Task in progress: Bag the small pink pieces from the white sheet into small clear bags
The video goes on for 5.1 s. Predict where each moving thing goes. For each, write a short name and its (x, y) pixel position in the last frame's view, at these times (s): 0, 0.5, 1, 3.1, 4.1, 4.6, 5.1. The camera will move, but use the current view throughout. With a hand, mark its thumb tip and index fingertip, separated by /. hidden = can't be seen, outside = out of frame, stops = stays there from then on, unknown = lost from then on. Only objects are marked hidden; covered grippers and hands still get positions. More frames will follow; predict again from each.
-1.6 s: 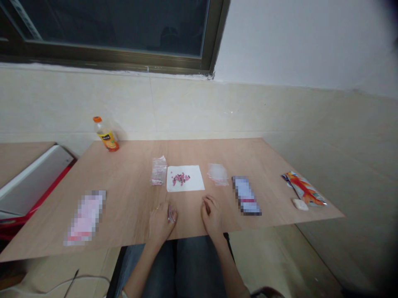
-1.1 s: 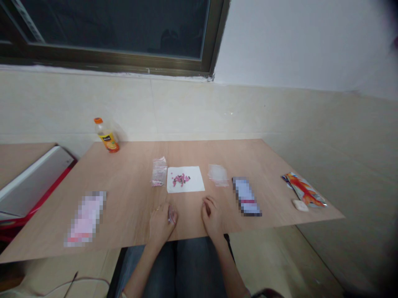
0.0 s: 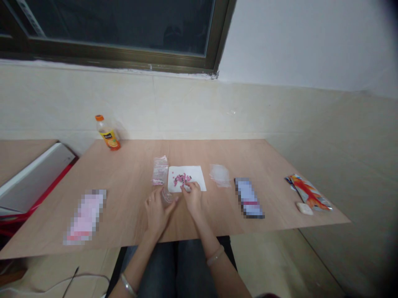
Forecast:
small clear zip bag: (167, 197) (164, 191) (153, 190) hidden (154, 190) (166, 192) (171, 194)
left hand: (175, 198)/(164, 188) (174, 193)/(157, 181) (159, 187)/(152, 186) unknown

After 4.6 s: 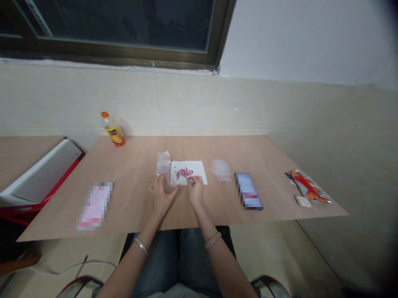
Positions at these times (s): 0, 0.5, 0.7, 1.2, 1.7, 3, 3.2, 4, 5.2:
right hand: (190, 179)/(188, 179) (180, 181)/(179, 180) (178, 184)/(175, 182) (180, 185)/(176, 182) (175, 187)/(170, 183) (187, 174)/(186, 174) (178, 176)/(177, 176) (179, 175)/(177, 174) unknown

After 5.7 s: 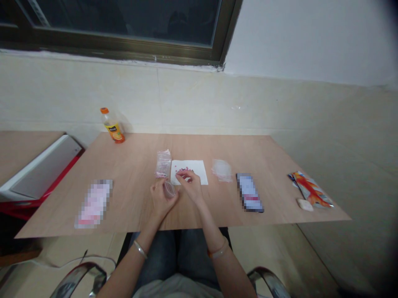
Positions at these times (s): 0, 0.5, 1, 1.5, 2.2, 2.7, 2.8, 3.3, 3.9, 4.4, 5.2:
small clear zip bag: (170, 190) (169, 188) (171, 187) (171, 188) (169, 186) (171, 185) (171, 185) (167, 183) (166, 185) (165, 187) (169, 181)

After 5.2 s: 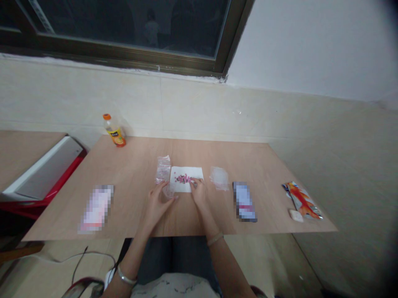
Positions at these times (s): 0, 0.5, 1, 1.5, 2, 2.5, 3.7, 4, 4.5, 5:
small clear zip bag: (169, 191) (172, 189) (178, 187) (176, 186) (174, 188) (174, 188) (183, 197) (182, 200) (180, 197) (174, 187)
left hand: (175, 197)/(169, 184) (179, 193)/(173, 180) (184, 192)/(181, 179) (180, 191)/(175, 178) (178, 193)/(172, 179) (179, 192)/(172, 180) (177, 192)/(178, 193) (179, 193)/(181, 193) (179, 193)/(181, 194) (171, 189)/(173, 188)
right hand: (192, 182)/(190, 179) (193, 180)/(192, 180) (185, 185)/(183, 183) (194, 177)/(193, 175) (196, 179)/(194, 178) (177, 192)/(176, 185) (192, 191)/(191, 192) (190, 191)/(189, 192) (181, 191)/(180, 194) (181, 182)/(180, 181)

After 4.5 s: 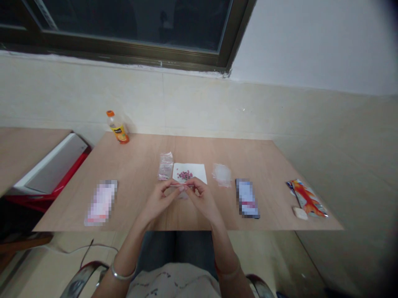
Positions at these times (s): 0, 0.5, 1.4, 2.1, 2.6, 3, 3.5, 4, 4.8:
small clear zip bag: (183, 191) (177, 182) (161, 171) stops
small clear zip bag: hidden hidden hidden hidden (222, 174) (222, 180) (203, 184) (194, 192) (184, 193)
left hand: (181, 188)/(183, 189) (174, 184)/(176, 183) (162, 170)/(159, 169) (162, 172)/(157, 166) (183, 179)/(182, 171) (211, 196)/(213, 186) (200, 187)/(201, 189) (194, 194)/(192, 198) (185, 197)/(187, 189)
right hand: (184, 186)/(183, 188) (184, 177)/(182, 176) (163, 184)/(162, 174) (165, 183)/(165, 174) (223, 185)/(221, 177) (228, 185)/(227, 182) (207, 183)/(209, 187) (195, 190)/(194, 192) (186, 199)/(183, 190)

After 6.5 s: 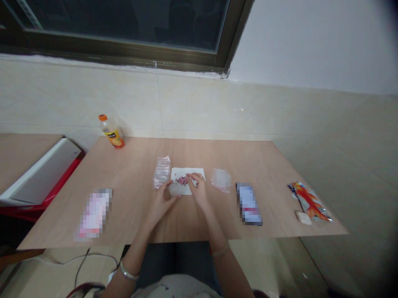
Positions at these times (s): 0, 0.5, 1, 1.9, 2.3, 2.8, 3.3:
right hand: (187, 178)/(185, 176) (176, 173)/(175, 173) (176, 180)/(175, 180) (177, 185)/(175, 181) (182, 182)/(181, 182) (183, 179)/(180, 178) (182, 187)/(182, 183)

